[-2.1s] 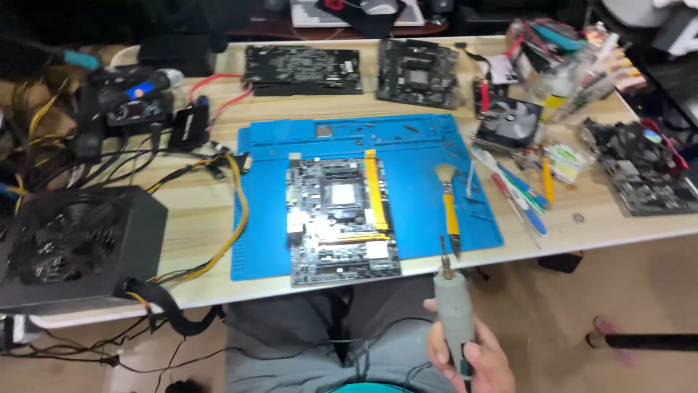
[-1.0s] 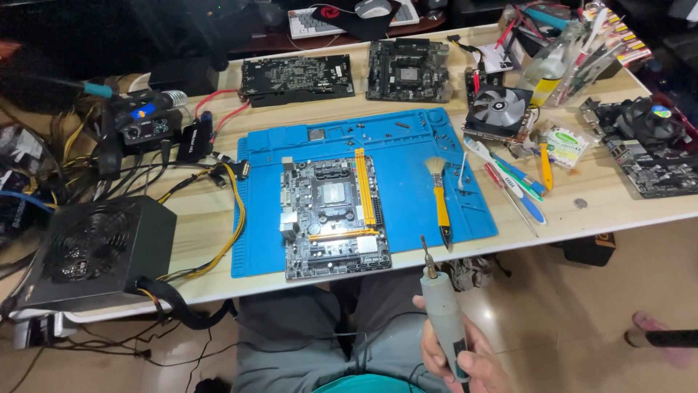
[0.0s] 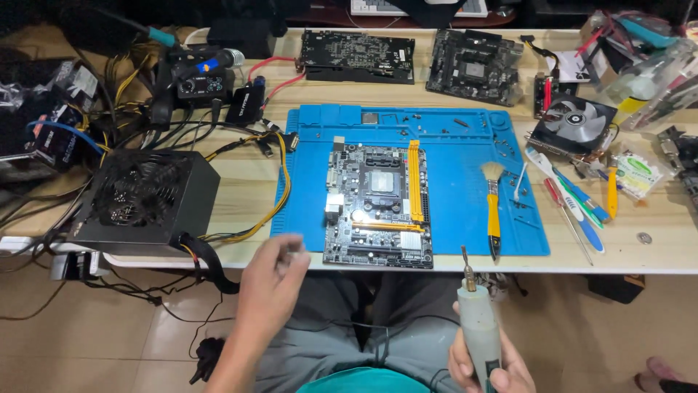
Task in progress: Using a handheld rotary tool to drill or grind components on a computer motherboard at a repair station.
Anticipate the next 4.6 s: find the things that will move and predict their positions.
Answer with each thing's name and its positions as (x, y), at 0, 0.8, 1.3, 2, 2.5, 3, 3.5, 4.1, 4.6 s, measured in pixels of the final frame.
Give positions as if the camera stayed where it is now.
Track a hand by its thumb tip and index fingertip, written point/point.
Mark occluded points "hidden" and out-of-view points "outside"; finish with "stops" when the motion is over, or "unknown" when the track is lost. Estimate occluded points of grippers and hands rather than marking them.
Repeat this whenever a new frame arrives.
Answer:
motherboard with yellow slots: (378, 205) (371, 183) (394, 134) (405, 186) (401, 217) (385, 220) (369, 169) (363, 162) (370, 163)
grey handheld rotary tool: (480, 333) (457, 316) (461, 294) (472, 322) (501, 310) (493, 254) (475, 201) (462, 204) (479, 232)
left hand: (302, 254)/(301, 240) (341, 181)/(329, 166) (363, 168)/(364, 132) (377, 228)/(376, 207) (380, 263)/(380, 244) (364, 261)/(381, 248) (341, 203)/(357, 195) (341, 199)/(357, 194) (347, 210)/(359, 196)
right hand: (498, 363)/(457, 303) (462, 315)/(440, 320) (473, 285)/(457, 279) (466, 328)/(467, 294) (508, 337)/(491, 283) (467, 261)/(481, 236) (443, 209)/(463, 189) (438, 209)/(453, 187) (483, 237)/(490, 205)

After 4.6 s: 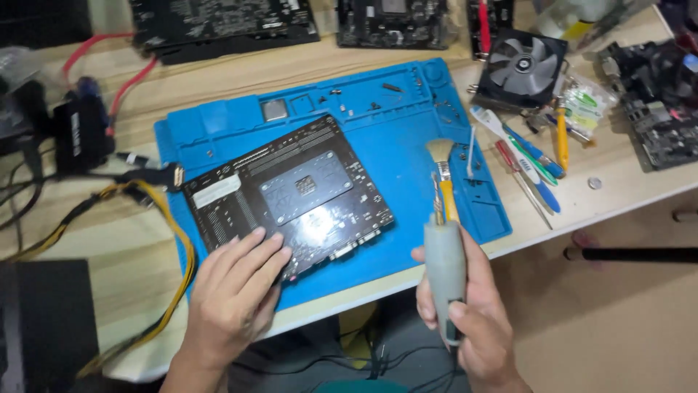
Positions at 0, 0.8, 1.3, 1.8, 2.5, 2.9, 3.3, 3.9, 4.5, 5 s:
motherboard with yellow slots: (289, 202) (288, 217) (288, 217) (291, 206) (290, 206) (289, 205) (290, 212) stops
grey handheld rotary tool: (446, 275) (399, 371) (408, 352) (396, 348) (403, 341) (431, 339) (433, 349) (417, 362) (401, 356) (396, 358)
left hand: (277, 274)/(287, 251) (381, 353)/(388, 337) (280, 327)/(249, 300) (245, 292)/(200, 258) (240, 288)/(208, 257) (239, 286)/(204, 255) (250, 274)/(231, 246) (249, 266)/(236, 238) stops
right hand: (455, 298)/(450, 222) outside/(402, 360) (386, 367)/(404, 328) (375, 361)/(393, 323) (381, 353)/(399, 317) (410, 353)/(431, 314) (416, 365)/(433, 323) (398, 378)/(413, 334) (380, 369)/(394, 330) (378, 374)/(390, 332)

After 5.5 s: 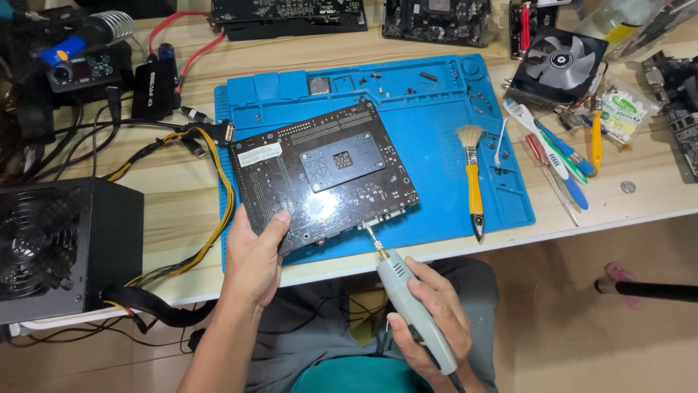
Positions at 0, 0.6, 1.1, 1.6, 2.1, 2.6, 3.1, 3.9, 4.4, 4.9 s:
motherboard with yellow slots: (324, 176) (323, 174) (323, 175) (322, 174) (324, 174) (324, 175) (323, 174) (322, 185) (321, 187) (340, 122)
grey handheld rotary tool: (412, 307) (420, 305) (423, 305) (429, 299) (427, 303) (420, 305) (422, 303) (457, 322) (468, 336) (510, 342)
left hand: (284, 213)/(272, 186) (284, 213)/(270, 185) (284, 214)/(271, 186) (283, 214)/(271, 186) (285, 214)/(271, 187) (284, 214)/(271, 187) (284, 214)/(271, 186) (279, 279)/(282, 216) (275, 261)/(289, 233) (276, 144)/(287, 119)
right hand: (390, 317)/(408, 281) (396, 316)/(418, 280) (398, 316)/(421, 281) (408, 309)/(427, 275) (405, 311)/(424, 277) (399, 315)/(417, 280) (401, 312)/(422, 278) (439, 331)/(458, 296) (451, 347)/(470, 309) (491, 361)/(523, 318)

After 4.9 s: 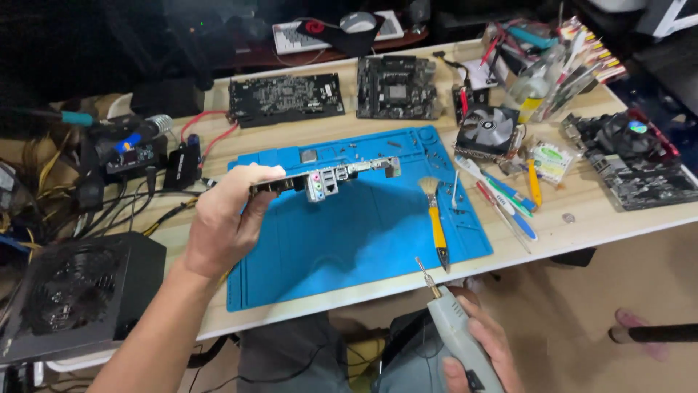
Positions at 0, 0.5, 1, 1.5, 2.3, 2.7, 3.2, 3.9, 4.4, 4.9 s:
motherboard with yellow slots: (316, 178) (300, 257) (302, 250) (326, 244) (322, 225) (328, 231) (319, 270) (313, 280) stops
grey handheld rotary tool: (462, 342) (488, 338) (462, 337) (450, 324) (420, 281) (422, 295) (424, 303) (395, 294) stops
left hand: (270, 194)/(277, 177) (283, 181)/(288, 162) (336, 179)/(340, 170) (380, 193)/(373, 189) (296, 261)/(263, 229) (302, 233)/(270, 229) (299, 292)/(294, 275) (300, 307)/(290, 299) (299, 306)/(286, 294) (298, 305)/(287, 294)
right hand: (449, 360)/(471, 320) (490, 368)/(497, 323) (459, 354)/(464, 313) (443, 336)/(448, 305) (409, 290)/(416, 260) (407, 304)/(417, 272) (407, 308)/(421, 276) (377, 301)/(388, 268) stops

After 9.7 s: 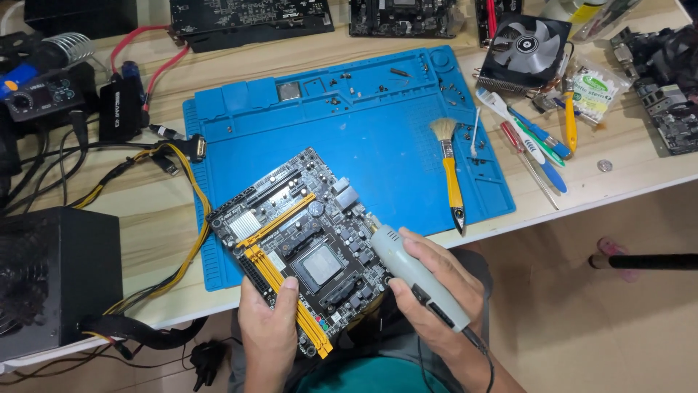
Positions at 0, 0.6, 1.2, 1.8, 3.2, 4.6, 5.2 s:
motherboard with yellow slots: (303, 248) (303, 249) (304, 249) (303, 250) (311, 255) (260, 162) (230, 182)
grey handheld rotary tool: (414, 275) (419, 278) (419, 276) (414, 277) (470, 275) (458, 297) (447, 303)
left hand: (289, 280)/(278, 269) (288, 279)/(275, 265) (289, 279)/(280, 266) (289, 279)/(278, 265) (275, 272)/(275, 271) (203, 171)/(210, 138) (242, 247)/(190, 217)
right hand: (393, 280)/(405, 241) (396, 286)/(408, 247) (397, 281)/(411, 245) (392, 281)/(406, 245) (455, 285)/(471, 236) (444, 307)/(460, 254) (430, 318)/(445, 274)

